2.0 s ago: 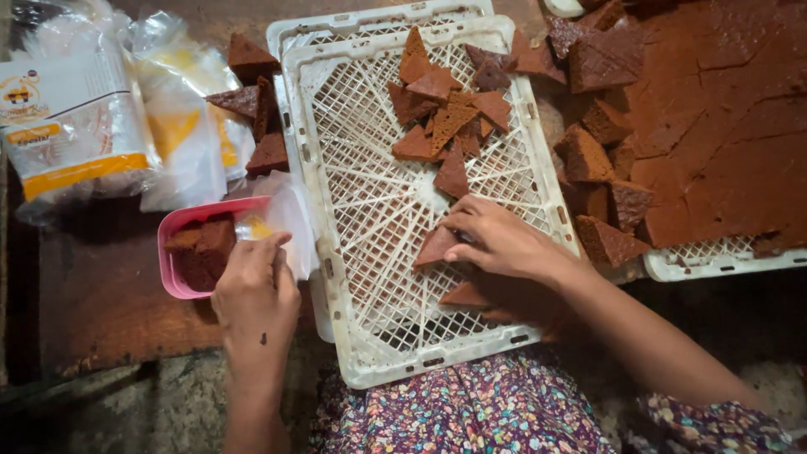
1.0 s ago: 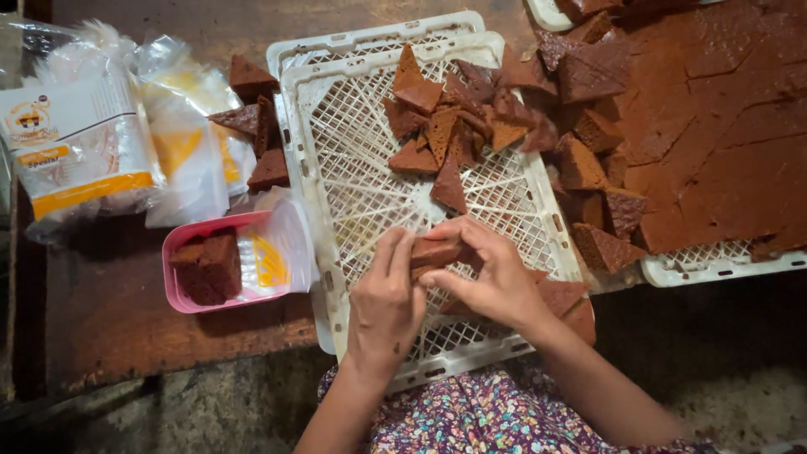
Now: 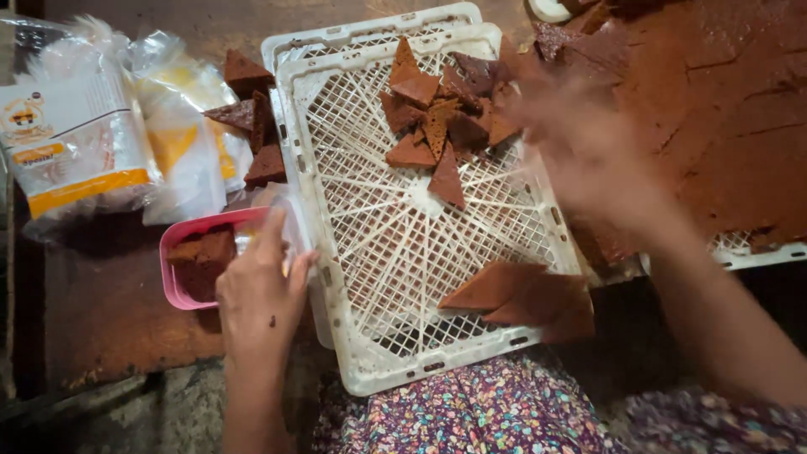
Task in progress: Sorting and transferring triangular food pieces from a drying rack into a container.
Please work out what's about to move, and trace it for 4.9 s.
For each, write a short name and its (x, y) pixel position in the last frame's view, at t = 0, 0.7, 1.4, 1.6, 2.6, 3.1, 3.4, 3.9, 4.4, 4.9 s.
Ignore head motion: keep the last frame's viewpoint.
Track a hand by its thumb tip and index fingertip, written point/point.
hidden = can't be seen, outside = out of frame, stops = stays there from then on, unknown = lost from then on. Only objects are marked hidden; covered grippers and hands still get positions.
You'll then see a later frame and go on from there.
brown cake triangle: hidden (453, 197) (432, 236) hidden hidden hidden hidden hidden hidden hidden
brown cake triangle: (485, 288) (485, 288) (485, 288) (485, 288) (444, 212) hidden hidden hidden hidden hidden
brown cake triangle: hidden hidden hidden (500, 296) (495, 294) (494, 293) (483, 244) (400, 233) stops
brown cake triangle: (571, 320) (571, 320) (571, 320) (571, 320) (571, 320) (571, 320) (571, 320) (571, 320) (558, 280) (481, 233)
small clear plastic bag: hidden (282, 242) (435, 232) hidden hidden hidden hidden hidden hidden hidden
left hand: (311, 256)/(285, 212) (276, 277)/(302, 247) (461, 295)/(474, 260) (314, 251)/(262, 206) (468, 281)/(473, 248) (308, 263)/(284, 206) (301, 250)/(278, 252) (265, 271)/(271, 223) (265, 269)/(278, 227) (269, 281)/(276, 232)
right hand: (483, 185)/(482, 136) (456, 225)/(458, 187) (436, 198)/(422, 242) (540, 96)/(548, 41) (450, 245)/(473, 224) (516, 339)/(509, 273) (490, 240)/(495, 226) (512, 307)/(483, 225) (545, 312)/(562, 274) (482, 257)/(484, 204)

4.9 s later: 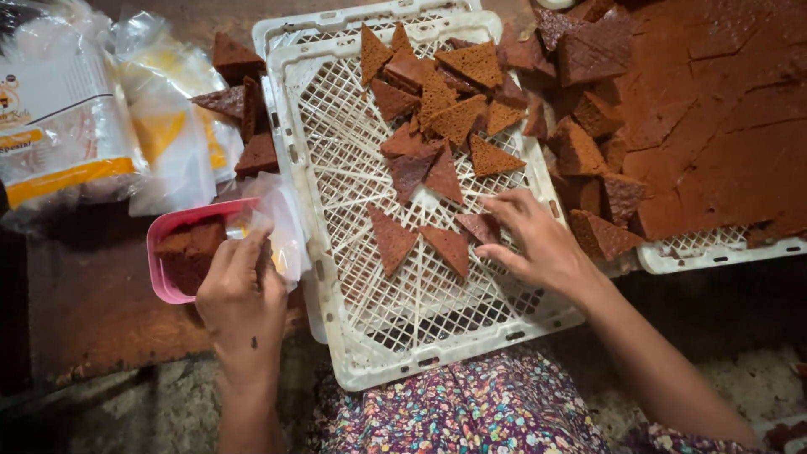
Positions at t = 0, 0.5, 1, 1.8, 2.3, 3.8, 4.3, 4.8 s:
brown cake triangle: (479, 227) (479, 240) (479, 240) (481, 230) (495, 224) hidden (480, 220) (480, 220)
light brown cake triangle: (492, 158) (490, 157) (500, 229) (486, 219) (499, 219) hidden hidden hidden
brown cake triangle: (444, 177) (444, 177) (444, 177) (444, 177) (444, 177) (444, 177) (453, 180) (492, 160)
left hand: (260, 274)/(267, 224) (258, 274)/(265, 220) (264, 260)/(271, 217) (265, 265)/(271, 215) (263, 265)/(273, 215) (265, 261)/(274, 215) (258, 258)/(264, 213) (257, 263)/(262, 217)
right hand: (479, 251)/(482, 197) (501, 165)/(517, 160) (497, 224)/(491, 224) (497, 248)/(484, 207) (500, 251)/(498, 227) (439, 202)/(466, 158) (471, 190)/(446, 159) (515, 163)/(506, 153)

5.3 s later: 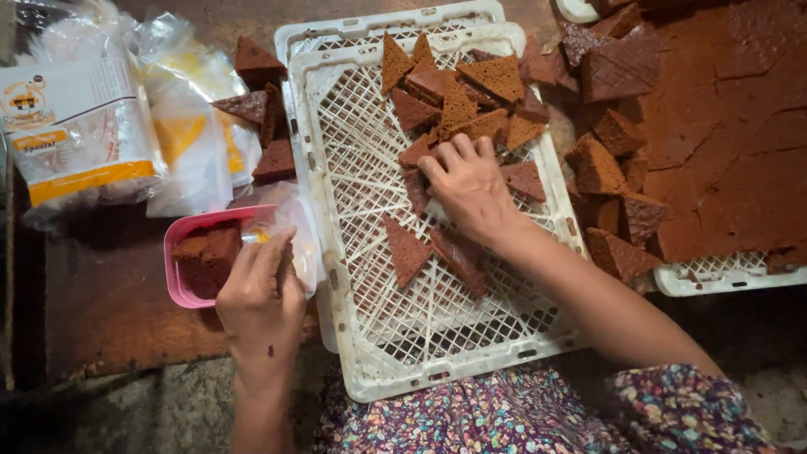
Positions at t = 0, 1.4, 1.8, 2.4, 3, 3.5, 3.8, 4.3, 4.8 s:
brown cake triangle: (405, 250) (405, 250) (397, 248) (400, 265) (395, 223) (419, 262) (417, 213) (392, 197) hidden
dark brown cake triangle: (417, 189) (429, 211) (410, 262) hidden hidden (428, 246) hidden hidden hidden
small clear plastic bag: hidden hidden hidden hidden (273, 230) (327, 230) (412, 214) (404, 189) hidden
left hand: (280, 273)/(288, 228) (269, 282)/(276, 234) (269, 277)/(277, 237) (273, 287)/(284, 238) (286, 268)/(294, 230) (396, 272)/(391, 212) (418, 272)/(420, 217) (442, 273)/(472, 233) (294, 262)/(289, 212)
right hand: (429, 190)/(432, 161) (449, 186)/(436, 182) (419, 241)/(400, 240) (425, 262)/(380, 249) (404, 262)/(387, 261) (442, 267)/(444, 228) (429, 254)/(432, 232) (426, 242)/(409, 223) (495, 35)/outside

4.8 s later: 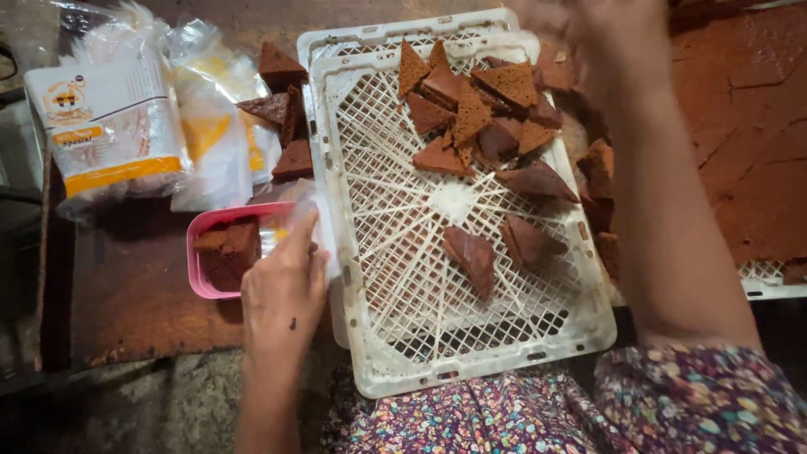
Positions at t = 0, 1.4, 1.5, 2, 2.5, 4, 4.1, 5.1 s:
brown cake triangle: (470, 259) (466, 255) (449, 258) (412, 208) hidden hidden hidden hidden
brown cake triangle: (537, 183) (537, 183) (537, 183) (537, 183) (537, 183) (517, 198) (500, 220) (465, 244)
small clear plastic bag: hidden (376, 234) (380, 228) (419, 194) hidden hidden hidden hidden
small clear plastic bag: hidden hidden hidden hidden hidden (299, 218) (324, 217) (431, 224)
left hand: (312, 258)/(308, 209) (427, 274)/(438, 218) (425, 270)/(437, 221) (446, 259)/(464, 214) (324, 240)/(306, 206) (331, 257)/(335, 232) (372, 260)/(382, 221) (451, 279)/(460, 224)
right hand: (514, 42)/outside (461, 266)/(452, 253) (457, 276)/(444, 247) (446, 267)/(443, 259) (588, 56)/(589, 46) (514, 221)/(525, 188) (508, 245)/(509, 209) (466, 261)/(461, 248)

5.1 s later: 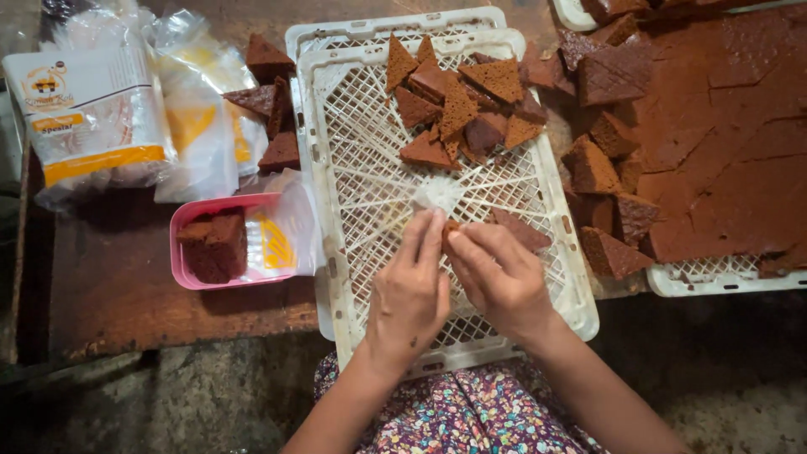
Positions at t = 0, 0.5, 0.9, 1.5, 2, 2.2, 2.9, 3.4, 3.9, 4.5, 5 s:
brown cake triangle: (521, 231) (521, 231) (521, 231) (504, 249) (468, 251) (460, 250) (462, 237) (470, 240) (474, 243) (474, 246) (466, 249)
brown cake triangle: (449, 233) (417, 214) hidden hidden hidden hidden hidden hidden hidden hidden hidden
small clear plastic bag: hidden hidden hidden (283, 233) (386, 216) (383, 215) (382, 223) (376, 207) (360, 189) (376, 206) (412, 212)
left hand: (436, 269)/(445, 214) (450, 282)/(486, 246) (312, 238)/(287, 203) (277, 255)/(278, 233) (414, 263)/(419, 205) (405, 264)/(405, 201) (432, 263)/(442, 213) (403, 253)/(414, 198) (377, 248)/(382, 193) (399, 260)/(409, 208) (433, 266)/(448, 212)
right hand: (451, 252)/(446, 238) (438, 265)/(434, 249) (641, 47)/(663, 36) (506, 269)/(509, 252) (500, 254)/(492, 230) (479, 261)/(473, 230) (450, 261)/(463, 229) (484, 261)/(491, 237) (497, 262)/(502, 251) (478, 280)/(489, 247) (466, 271)/(463, 240)

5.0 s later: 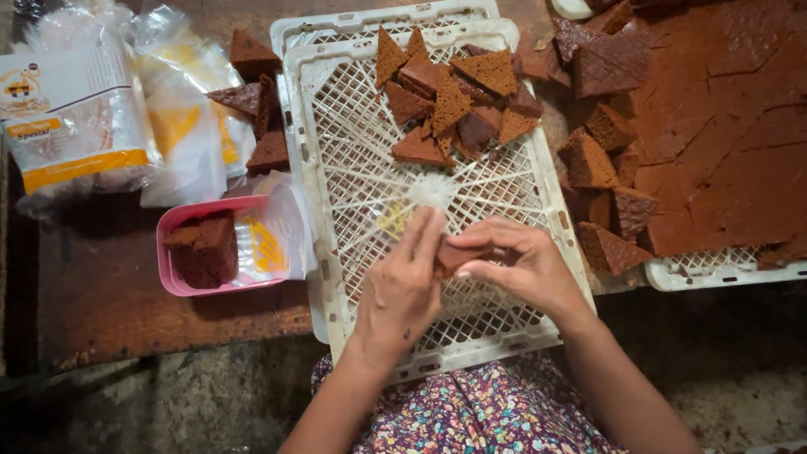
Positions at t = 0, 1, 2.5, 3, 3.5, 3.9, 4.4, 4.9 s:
brown cake triangle: (269, 154) (269, 154) (263, 150) (282, 95) (428, 174) (458, 183) (467, 175) (467, 175)
left hand: (426, 266)/(441, 211) (270, 233)/(266, 186) (276, 234)/(269, 201) (279, 234)/(274, 210) (283, 231)/(280, 209) (287, 230)/(285, 208) (291, 230)/(289, 208) (292, 231)/(293, 209)
right hand: (460, 272)/(456, 240) (269, 43)/outside (275, 153)/(248, 135) (283, 124)/(284, 115) (425, 194)/(439, 169) (453, 209)/(457, 181) (462, 243)/(476, 199) (451, 240)/(450, 227)

